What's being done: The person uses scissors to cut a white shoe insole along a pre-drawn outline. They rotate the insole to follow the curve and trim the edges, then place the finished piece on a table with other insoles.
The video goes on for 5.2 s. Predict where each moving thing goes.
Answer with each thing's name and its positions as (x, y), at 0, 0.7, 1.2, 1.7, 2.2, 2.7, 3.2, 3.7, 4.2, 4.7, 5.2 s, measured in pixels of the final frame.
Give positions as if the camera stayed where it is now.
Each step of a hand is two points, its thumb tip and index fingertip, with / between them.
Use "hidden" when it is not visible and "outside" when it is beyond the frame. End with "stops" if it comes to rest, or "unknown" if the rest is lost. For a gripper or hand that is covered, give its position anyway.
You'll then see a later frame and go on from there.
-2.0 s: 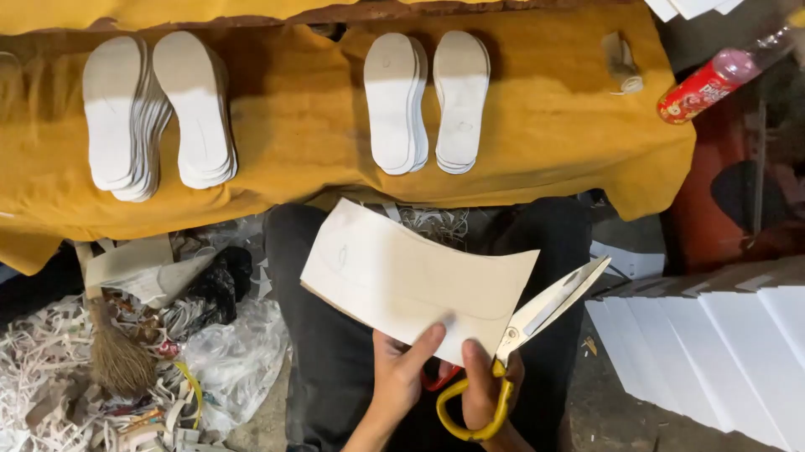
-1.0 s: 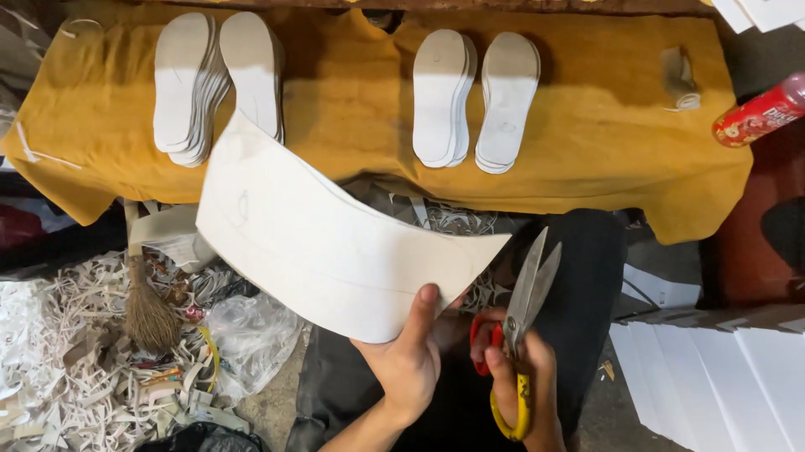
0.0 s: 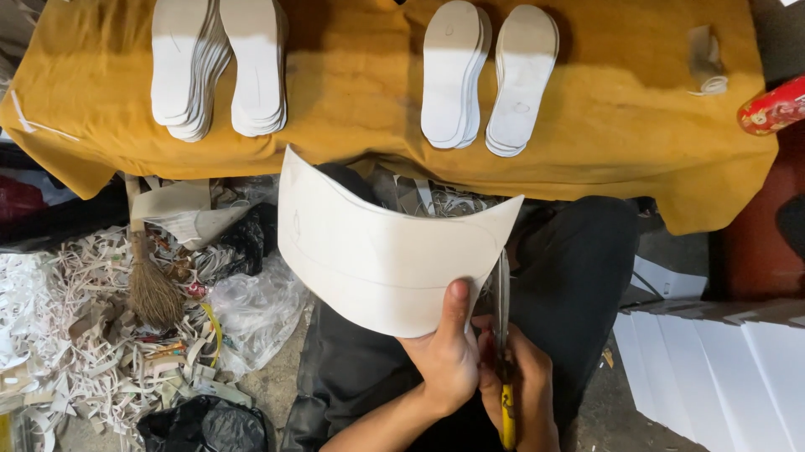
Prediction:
white insole sheet with drawn outline: (385, 261) (400, 258) (387, 259) (389, 259) (368, 257) (362, 242) (367, 228) (408, 279) (399, 251) (349, 196) (371, 190)
scissors with yellow and red handles: (504, 348) (509, 342) (521, 344) (522, 340) (526, 343) (527, 341) (528, 345) (512, 339) (500, 348) (507, 349) (513, 348)
left hand: (456, 285)/(418, 247) (471, 280)/(440, 250) (484, 290)/(465, 269) (484, 287)/(451, 256) (485, 296)/(461, 270) (476, 294)/(460, 271) (466, 298)/(452, 277) (490, 389)/(481, 360) (471, 279)/(465, 326) (488, 283)/(475, 325) (477, 280)/(480, 298)
right hand: (479, 357)/(477, 328) (487, 360)/(481, 332) (499, 365)/(495, 324) (498, 347)/(497, 329) (499, 356)/(499, 331) (499, 355)/(501, 332) (501, 359)/(504, 337) (488, 350)/(499, 368) (478, 363)/(479, 339) (484, 362)/(481, 339) (487, 352)/(493, 343)

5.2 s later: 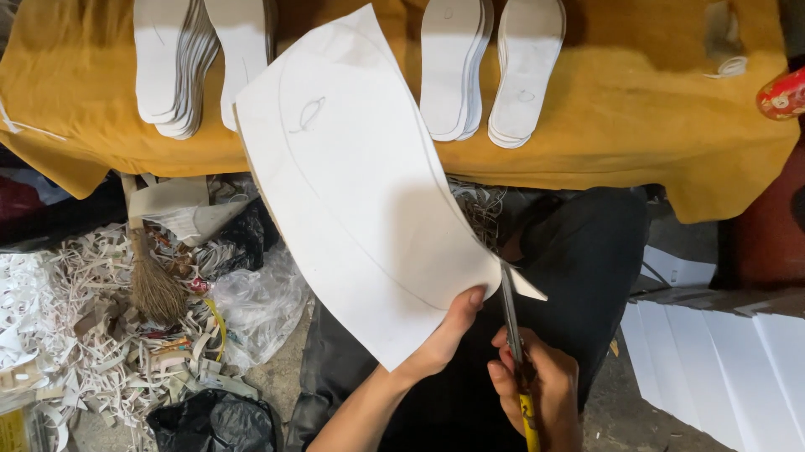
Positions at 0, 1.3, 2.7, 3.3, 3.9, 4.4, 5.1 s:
white insole sheet with drawn outline: (365, 195) (409, 196) (438, 189) (452, 198) (457, 206) (436, 203) (421, 228)
scissors with yellow and red handles: (517, 354) (534, 354) (534, 351) (535, 345) (536, 343) (521, 348) (522, 358)
left hand: (479, 290)/(481, 306) (484, 289)/(476, 307) (497, 306)/(493, 301) (504, 309)/(497, 318) (495, 357)/(506, 308) (456, 263)/(434, 214) (454, 290)/(423, 238)
right hand: (490, 360)/(496, 348) (503, 365)/(515, 344) (509, 369)/(512, 345) (508, 359)/(512, 345) (512, 361)/(512, 342) (495, 370)/(510, 351) (497, 378)/(501, 354)

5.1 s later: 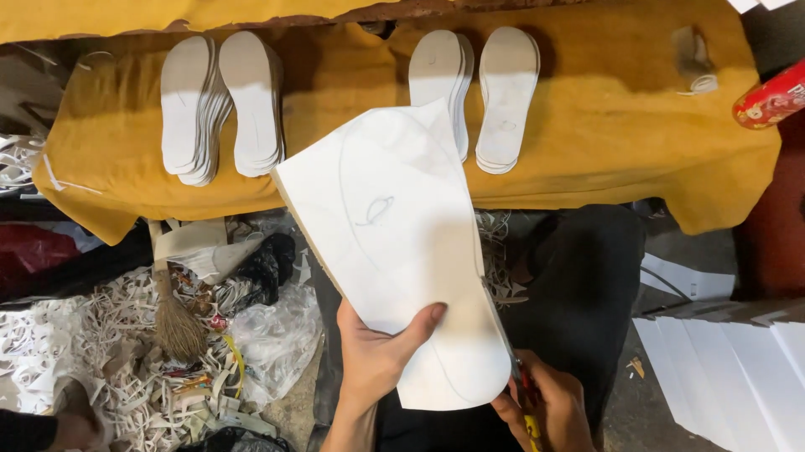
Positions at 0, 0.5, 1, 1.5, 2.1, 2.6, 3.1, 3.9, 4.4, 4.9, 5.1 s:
white insole sheet with drawn outline: (405, 254) (412, 267) (406, 264) (411, 269) (420, 275) (428, 277) (437, 285) (440, 289) (444, 292) stops
scissors with yellow and red handles: (518, 374) (519, 390) (521, 403) (524, 419) (527, 434) (523, 439) (528, 445) (527, 448) (529, 450) (532, 447) (532, 383)
left hand: (437, 308)/(409, 263) (441, 318)/(415, 267) (438, 317)/(416, 272) (445, 322)/(420, 275) (456, 332)/(433, 289) (462, 335)/(441, 293) (468, 342)/(450, 303) (470, 346)/(453, 308) (474, 349)/(457, 307) (472, 352)/(459, 320) (473, 353)/(459, 314)
right hand: (493, 394)/(499, 372) (497, 399)/(492, 371) (505, 399)/(486, 377) (497, 391)/(488, 378) (500, 373)/(500, 394) (501, 376)/(494, 381) (501, 374)/(490, 368) (503, 357)/(491, 350) (507, 357)/(495, 347) (512, 358)/(501, 347) (515, 353)/(498, 359)

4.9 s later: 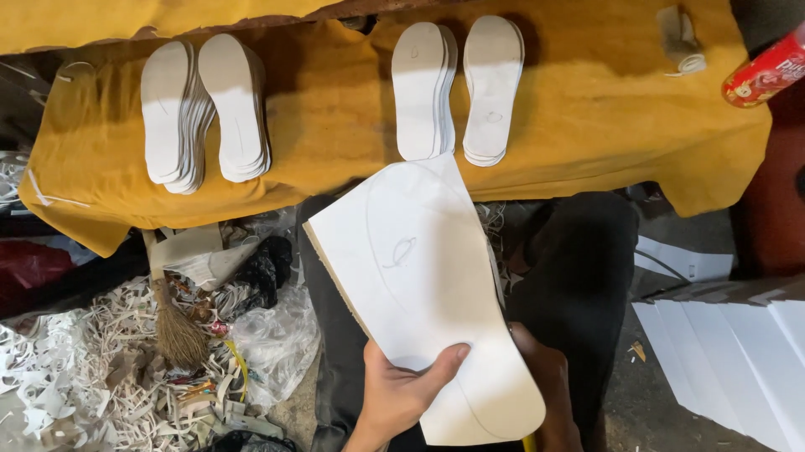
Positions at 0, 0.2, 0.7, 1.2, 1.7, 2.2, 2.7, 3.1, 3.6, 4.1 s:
white insole sheet with drawn outline: (428, 294) (428, 295) (432, 296) (434, 316) (429, 323) (430, 331) (427, 325) (431, 333) (423, 339) (424, 330)
scissors with yellow and red handles: (528, 439) (525, 376) (522, 349) (519, 350) (518, 354) (521, 353) (524, 354) (524, 351) (525, 355) (525, 362)
left hand: (460, 350)/(447, 318) (461, 350)/(446, 312) (441, 347)/(440, 307) (437, 305)/(423, 274) (434, 316)/(425, 286) (438, 320)/(427, 285) (428, 312)/(429, 284) (433, 321)/(431, 296) (433, 325)/(430, 310) (423, 332)/(431, 299)
right hand: (506, 351)/(494, 341) (507, 346)/(492, 353) (514, 361)/(500, 355) (514, 368)/(505, 351) (514, 363)/(504, 349) (516, 355)/(506, 351) (526, 344)/(515, 367) (514, 361)/(510, 354) (503, 382)/(506, 354) (498, 377)/(510, 359)

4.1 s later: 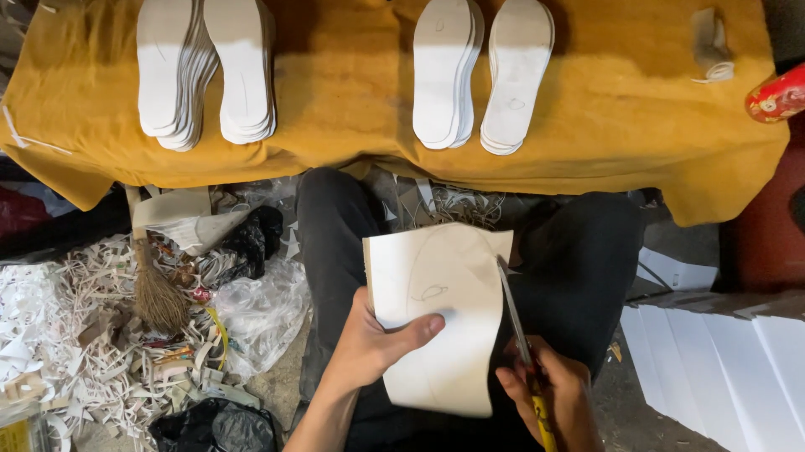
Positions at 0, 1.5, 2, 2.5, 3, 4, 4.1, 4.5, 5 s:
white insole sheet with drawn outline: (438, 319) (436, 332) (432, 338) (430, 354) (429, 319) (382, 311) (386, 309) (381, 301) (382, 298)
scissors with yellow and red handles: (526, 358) (538, 363) (546, 370) (550, 368) (531, 355) (508, 350) stops
left hand: (437, 321)/(446, 288) (441, 322)/(446, 306) (436, 315)/(442, 307) (443, 321)/(412, 345) (354, 278)/(402, 272) (464, 298)/(494, 313) (469, 300)/(490, 333) (454, 305)/(484, 327) (459, 297)/(475, 330)
right hand: (498, 371)/(510, 354) (506, 370)/(522, 354) (517, 380)/(530, 359) (518, 385)/(532, 348) (502, 367)/(512, 349) (485, 366)/(479, 342) (492, 368)/(481, 344) (486, 363)/(494, 347) (488, 368)/(495, 345)

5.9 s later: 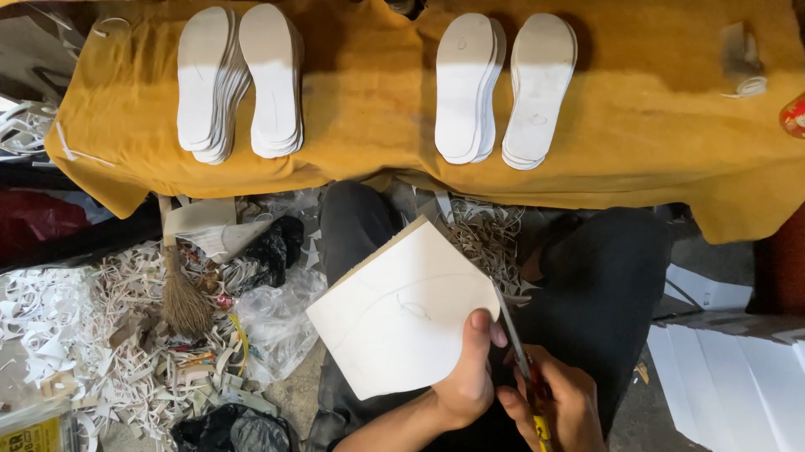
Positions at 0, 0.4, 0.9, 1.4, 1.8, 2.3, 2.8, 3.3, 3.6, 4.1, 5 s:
white insole sheet with drawn outline: (402, 311) (396, 302) (415, 292) (397, 287) (381, 276) (382, 273) (397, 272) (405, 267) (405, 260) (413, 259) (418, 260)
scissors with yellow and red handles: (526, 370) (545, 369) (544, 374) (543, 377) (542, 376) (542, 377) (549, 380) (552, 378) (555, 379) (561, 381) (570, 382)
left hand: (474, 315)/(497, 347) (497, 311)/(494, 350) (477, 305)/(496, 351) (466, 312)/(486, 344) (467, 305)/(481, 316) (462, 312)/(472, 326) (470, 319)/(476, 351) (465, 316)/(470, 340) (472, 323)/(476, 340) (467, 323)/(472, 331) (472, 328)/(470, 343)
right hand: (502, 386)/(506, 366) (514, 387)/(525, 357) (517, 387)/(527, 374) (513, 389)/(524, 376) (513, 395)/(523, 370) (514, 392)/(525, 380) (518, 398)/(530, 381) (524, 401)/(538, 384) (527, 398)/(539, 377) (534, 400)/(548, 384) (541, 404)/(556, 381)

